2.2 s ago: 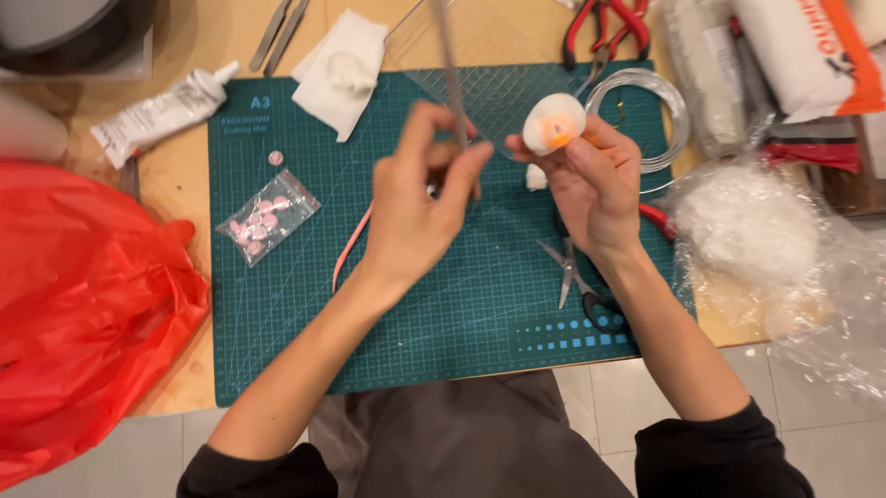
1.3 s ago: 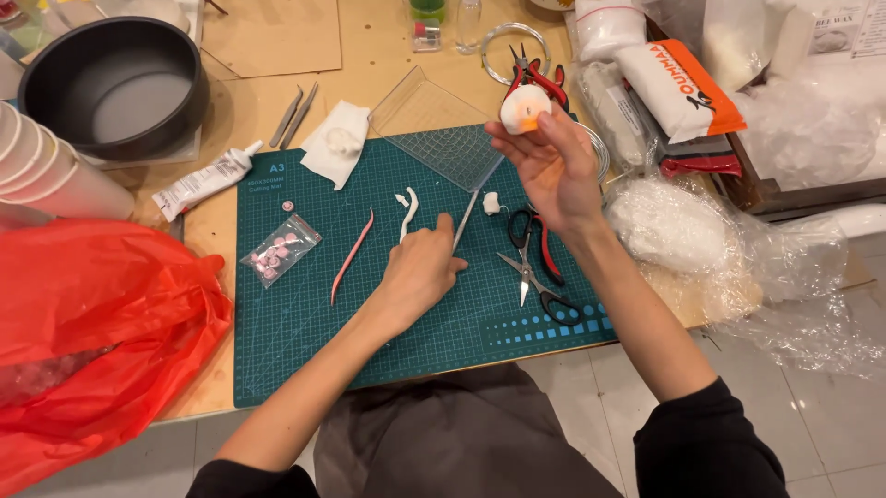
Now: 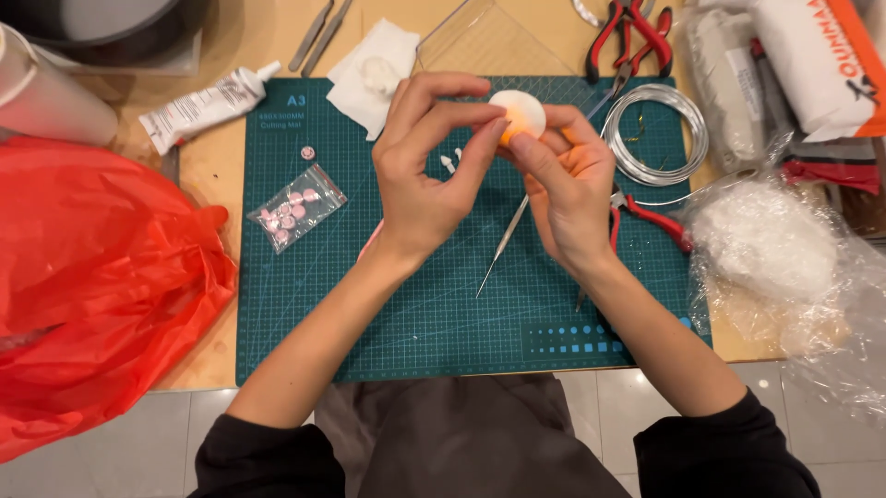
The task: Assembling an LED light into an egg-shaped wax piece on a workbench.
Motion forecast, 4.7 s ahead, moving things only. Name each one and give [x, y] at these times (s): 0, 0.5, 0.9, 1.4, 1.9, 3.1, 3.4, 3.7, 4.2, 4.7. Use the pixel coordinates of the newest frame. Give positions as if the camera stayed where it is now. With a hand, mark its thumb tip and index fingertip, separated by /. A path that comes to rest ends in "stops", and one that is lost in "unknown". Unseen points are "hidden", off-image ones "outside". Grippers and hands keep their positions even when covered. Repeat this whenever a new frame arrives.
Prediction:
white egg-shaped piece with orange LED: [516, 116] [512, 130] [511, 135] [514, 139] [512, 141] [509, 137] [503, 144] [499, 147] [491, 155] [678, 65]
left hand: [495, 124]/[490, 111] [491, 140]/[488, 132] [495, 143]/[500, 129] [502, 162]/[506, 133] [503, 167]/[507, 143] [484, 145]/[489, 135] [476, 142]/[487, 141] [482, 144]/[486, 146] [476, 142]/[478, 145] [533, 188]/[545, 183]
right hand: [522, 138]/[522, 108] [521, 151]/[519, 124] [523, 155]/[513, 126] [537, 159]/[512, 131] [534, 162]/[512, 135] [525, 152]/[505, 127] [524, 154]/[505, 127] [526, 139]/[500, 131] [509, 160]/[489, 142] [717, 74]/[676, 59]

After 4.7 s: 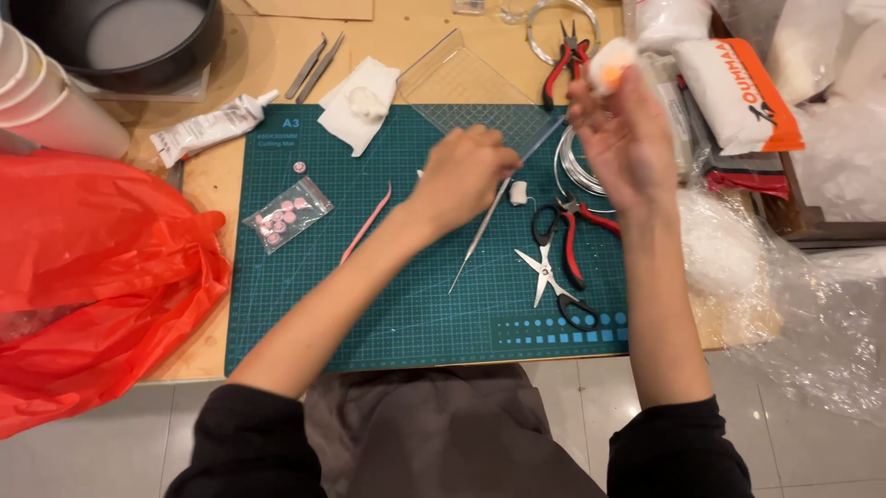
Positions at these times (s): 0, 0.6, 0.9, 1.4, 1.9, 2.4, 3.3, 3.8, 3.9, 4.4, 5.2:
white egg-shaped piece with orange LED: [612, 66] [603, 84] [578, 58] [564, 68] [553, 97] [496, 136] [504, 127] [499, 129] stops
small lump of white wax: [519, 194] [538, 154] [540, 123] [540, 118] [539, 148] [499, 180] stops
left hand: [502, 172]/[512, 168] [526, 145]/[525, 144] [526, 110]/[524, 97] [519, 118]/[518, 111] [486, 106]/[487, 105] [442, 100]/[454, 97] [484, 134]/[489, 130] [490, 140]/[485, 136] [491, 138]/[484, 134] [490, 134]/[483, 128] [483, 136]/[477, 129]
right hand: [641, 71]/[610, 62] [631, 92]/[599, 78] [605, 68]/[585, 50] [586, 75]/[562, 62] [575, 100]/[550, 89] [502, 145]/[489, 134] [519, 133]/[496, 127] [514, 137]/[489, 127] stops

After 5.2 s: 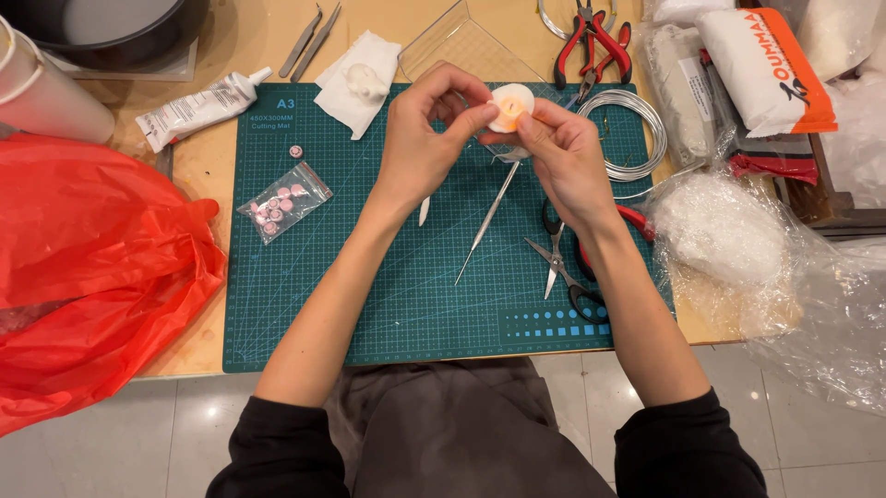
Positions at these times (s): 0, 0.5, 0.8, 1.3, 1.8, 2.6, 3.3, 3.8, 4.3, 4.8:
left hand: [492, 110]/[485, 102] [497, 123]/[491, 87] [497, 121]/[493, 93] [505, 127]/[500, 92] [511, 133]/[505, 84] [493, 127]/[492, 86] [489, 117]/[485, 82] [490, 121]/[485, 82] stops
right hand: [524, 116]/[497, 103] [525, 125]/[492, 122] [528, 124]/[492, 123] [526, 123]/[497, 126] [523, 125]/[498, 117] [523, 128]/[494, 122] [515, 125]/[493, 114] [519, 126]/[493, 118] [526, 120]/[498, 122] [526, 121]/[500, 126]

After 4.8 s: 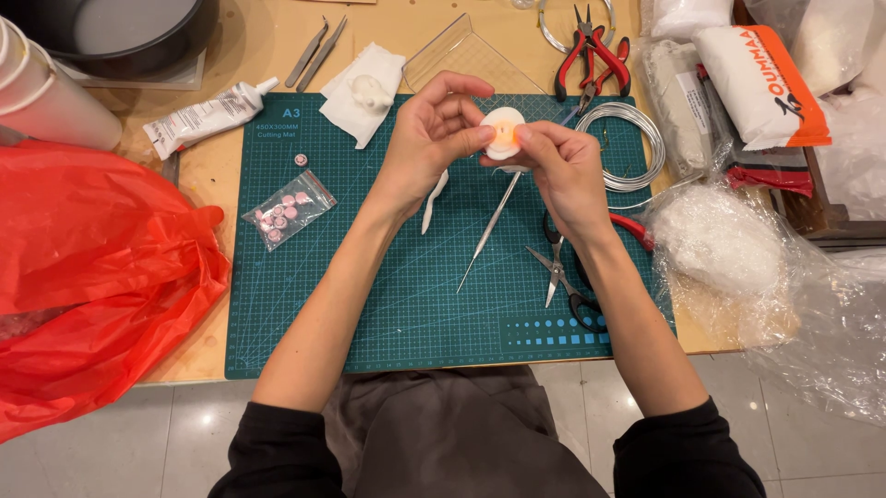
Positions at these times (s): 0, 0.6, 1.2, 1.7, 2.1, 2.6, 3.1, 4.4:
left hand: [494, 134]/[490, 93] [492, 137]/[490, 94] [487, 127]/[484, 90] [494, 126]/[486, 82] [498, 138]/[485, 85] [502, 139]/[481, 74] [497, 137]/[475, 75] [494, 127]/[498, 131]

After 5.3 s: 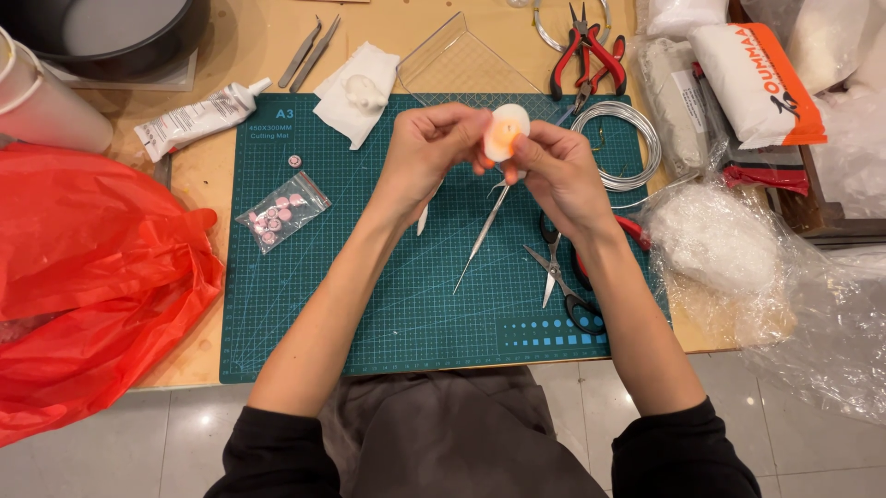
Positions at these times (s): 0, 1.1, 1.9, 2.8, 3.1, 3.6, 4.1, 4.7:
left hand: [486, 119]/[501, 118] [485, 132]/[492, 136] [486, 131]/[494, 138] [502, 139]/[506, 107] [492, 129]/[495, 109] [497, 131]/[499, 108] [482, 128]/[493, 110] [480, 129]/[487, 110]
right hand: [521, 140]/[503, 137] [519, 142]/[505, 136] [519, 143]/[503, 135] [528, 124]/[504, 127] [517, 143]/[504, 123] [515, 137]/[509, 127] [509, 141]/[510, 122] [506, 144]/[509, 131]

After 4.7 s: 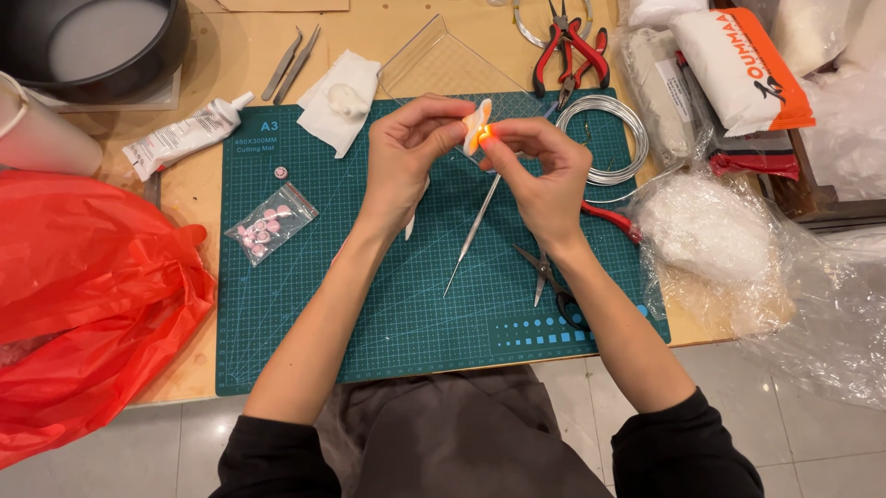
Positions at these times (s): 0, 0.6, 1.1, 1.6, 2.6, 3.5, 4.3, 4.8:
left hand: [463, 130]/[469, 111] [464, 137]/[475, 119] [467, 135]/[477, 117] [458, 129]/[473, 123] [456, 121]/[469, 128] [471, 130]/[470, 115] [468, 128]/[472, 120] [481, 137]/[482, 121]
right hand: [489, 143]/[491, 131] [493, 139]/[485, 114] [496, 135]/[485, 114] [488, 139]/[484, 118] [484, 141]/[483, 128] [485, 135]/[479, 121] [483, 138]/[478, 124] [487, 140]/[485, 130]

